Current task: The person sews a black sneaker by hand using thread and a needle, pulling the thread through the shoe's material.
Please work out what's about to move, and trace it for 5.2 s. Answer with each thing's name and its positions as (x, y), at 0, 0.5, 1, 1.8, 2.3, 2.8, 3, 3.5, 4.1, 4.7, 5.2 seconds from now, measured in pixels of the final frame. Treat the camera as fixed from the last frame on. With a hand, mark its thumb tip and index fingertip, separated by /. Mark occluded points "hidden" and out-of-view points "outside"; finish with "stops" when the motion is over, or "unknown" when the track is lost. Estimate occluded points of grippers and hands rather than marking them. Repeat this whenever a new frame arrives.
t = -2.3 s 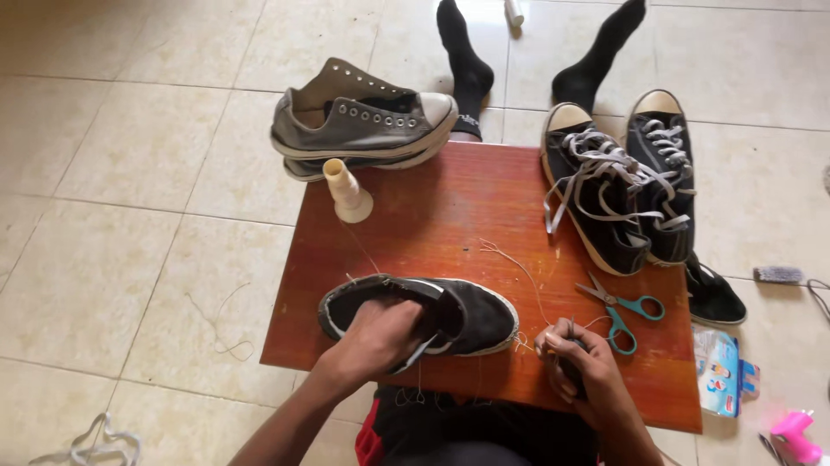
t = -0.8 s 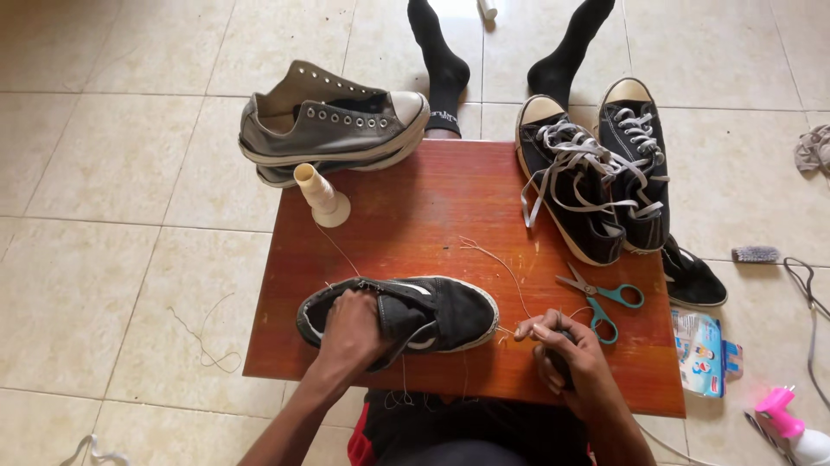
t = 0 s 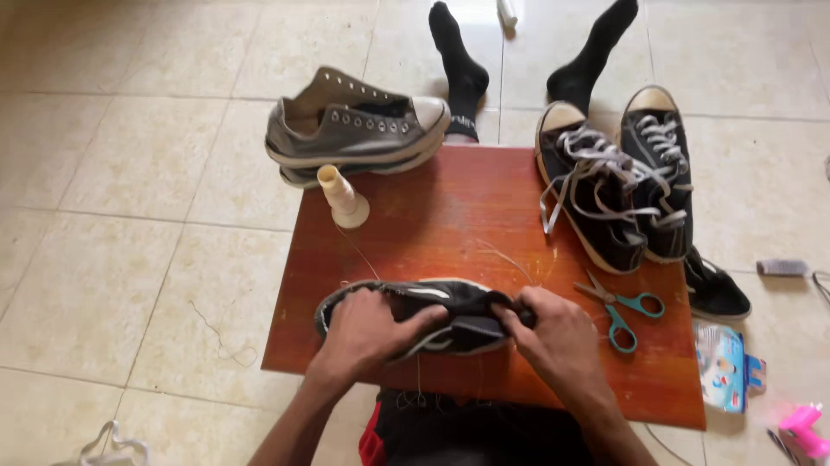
black sneaker with white side stripe: (421, 311) (421, 316) (432, 311) (415, 293) (415, 294) (415, 295) (416, 295) (414, 294) (413, 293) (412, 297) (408, 291)
black-handled sewing awl: (524, 312) (536, 317) (544, 348) (538, 360) (536, 394) (534, 397) (533, 395) (533, 389) (532, 370) (517, 366) (519, 360)
white sewing thread: (516, 264) (516, 264) (516, 264) (516, 264) (511, 370) (508, 373) (507, 374) (504, 373) (503, 362) (544, 318) (544, 318)
left hand: (446, 309)/(399, 330) (393, 322)/(380, 314) (358, 254)/(376, 187) (467, 339)/(436, 341) (466, 343)/(469, 336) (466, 345)/(470, 338) (464, 344)/(469, 336) (464, 344)/(470, 337) (464, 337)/(463, 345) (465, 340)/(471, 345) (458, 333)/(474, 339)
right hand: (496, 307)/(524, 324) (497, 315)/(509, 306) (506, 342)/(521, 336) (503, 353)/(507, 342) (513, 393)/(507, 359) (509, 391)/(508, 369) (509, 389)/(507, 369) (510, 384)/(505, 370) (514, 367)/(518, 368) (498, 362)/(506, 363) (500, 359)/(510, 361)

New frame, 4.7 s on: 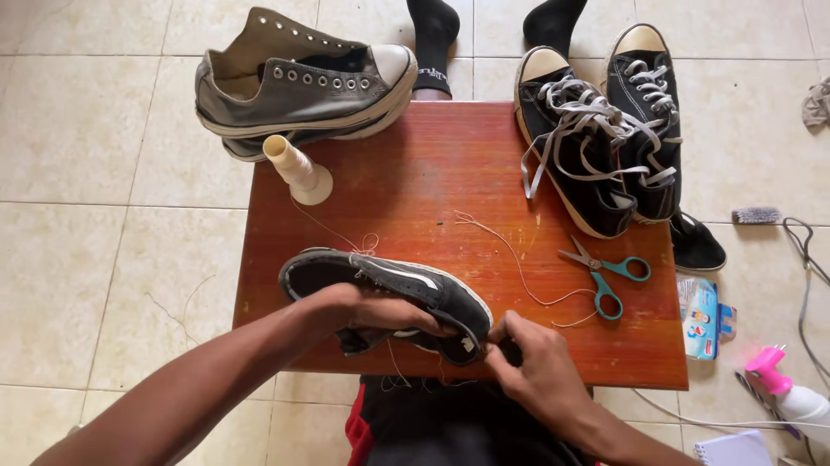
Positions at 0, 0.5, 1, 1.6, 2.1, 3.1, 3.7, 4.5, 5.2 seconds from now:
black sneaker with white side stripe: (392, 287) (387, 281) (402, 296) (399, 298) (402, 298) (403, 306) (402, 296) (392, 289) (393, 289)
black-handled sewing awl: (508, 351) (509, 345) (519, 357) (522, 357) (522, 358) (513, 355) (509, 359) (495, 344) (491, 345)
left hand: (453, 332)/(459, 333) (445, 326)/(462, 327) (376, 303)/(407, 300) (392, 308)/(375, 317) (387, 301)/(380, 300) (384, 371)/(380, 368) (415, 319)/(402, 316) (416, 325)/(398, 330) (415, 327)/(402, 331)
right hand: (487, 348)/(496, 348) (490, 345)/(501, 347) (496, 358)/(508, 340) (500, 359)/(508, 344) (502, 358)/(511, 341) (494, 355)/(503, 350) (491, 355)/(499, 353) (482, 344)/(494, 338) (479, 349)/(491, 341)

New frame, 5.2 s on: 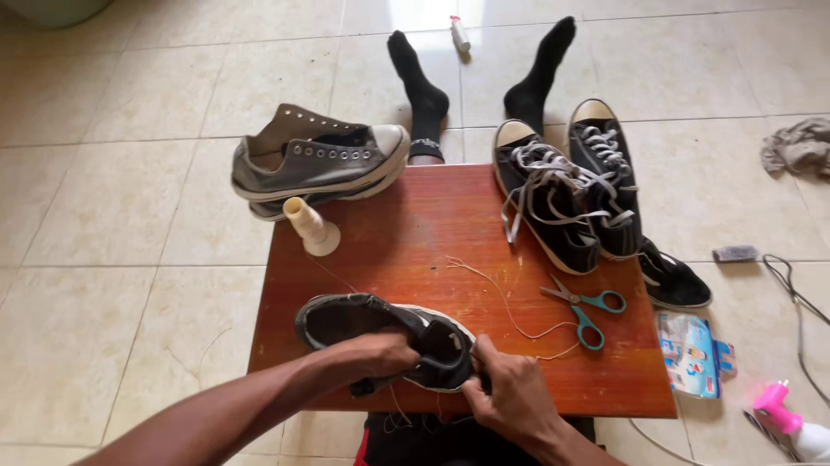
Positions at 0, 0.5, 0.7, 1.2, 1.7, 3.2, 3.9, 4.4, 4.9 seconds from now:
black sneaker with white side stripe: (392, 326) (400, 337) (400, 336) (400, 333) (398, 331) (404, 338) (403, 337) (406, 338) (406, 345)
black-handled sewing awl: (481, 374) hidden hidden hidden (536, 380) (535, 385) (558, 382) (578, 391) (574, 393)
white sewing thread: (519, 328) (519, 328) (519, 328) (519, 328) (494, 371) (495, 376) (508, 377) (519, 377) (518, 380)
left hand: (413, 361)/(401, 366) (409, 358)/(400, 365) (403, 358)/(406, 356) (412, 356)/(412, 350) (411, 350)/(409, 348) (403, 348)/(379, 355) (397, 357)/(384, 357) (397, 359)/(383, 358) (410, 360)/(379, 380)
right hand: (471, 379)/(481, 369) (483, 394)/(485, 370) (489, 387)/(486, 374) (489, 374)/(504, 372) (499, 378)/(549, 379) (501, 383)/(503, 389) (536, 371)/(538, 380) (559, 378)/(568, 392) (547, 384)/(542, 389)

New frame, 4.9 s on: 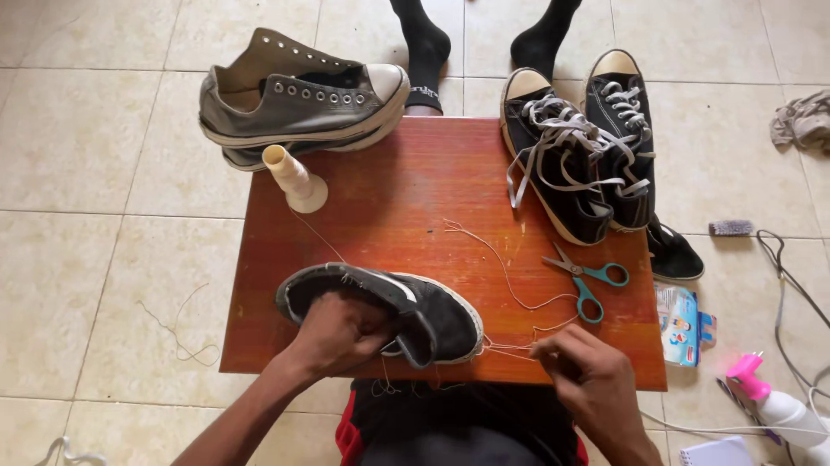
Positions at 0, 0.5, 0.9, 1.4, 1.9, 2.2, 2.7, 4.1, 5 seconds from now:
black sneaker with white side stripe: (393, 311) (379, 322) (381, 318) (389, 312) (388, 309) (386, 308) (396, 316) (396, 316) (391, 299)
black-handled sewing awl: (565, 365) (536, 368) (523, 371) (517, 370) (601, 358) (629, 350) (645, 343) (620, 310) (571, 328)
white sewing thread: (508, 349) (495, 349) (487, 351) (487, 345) (518, 350) (536, 335) (541, 324) (534, 273) (512, 310)
left hand: (397, 326)/(363, 346) (385, 344)/(361, 363) (387, 333)/(348, 355) (398, 324)/(351, 344) (398, 319)/(352, 338) (401, 314)/(353, 332) (388, 301)/(372, 299) (509, 268)/(499, 170) (392, 294)/(385, 300)
right hand: (538, 354)/(533, 359) (502, 362)/(500, 331) (489, 368)/(485, 349) (492, 361)/(496, 356) (573, 349)/(583, 371) (629, 322)/(621, 342) (632, 302)/(611, 313) (595, 261)/(586, 263) (540, 322)/(545, 326)

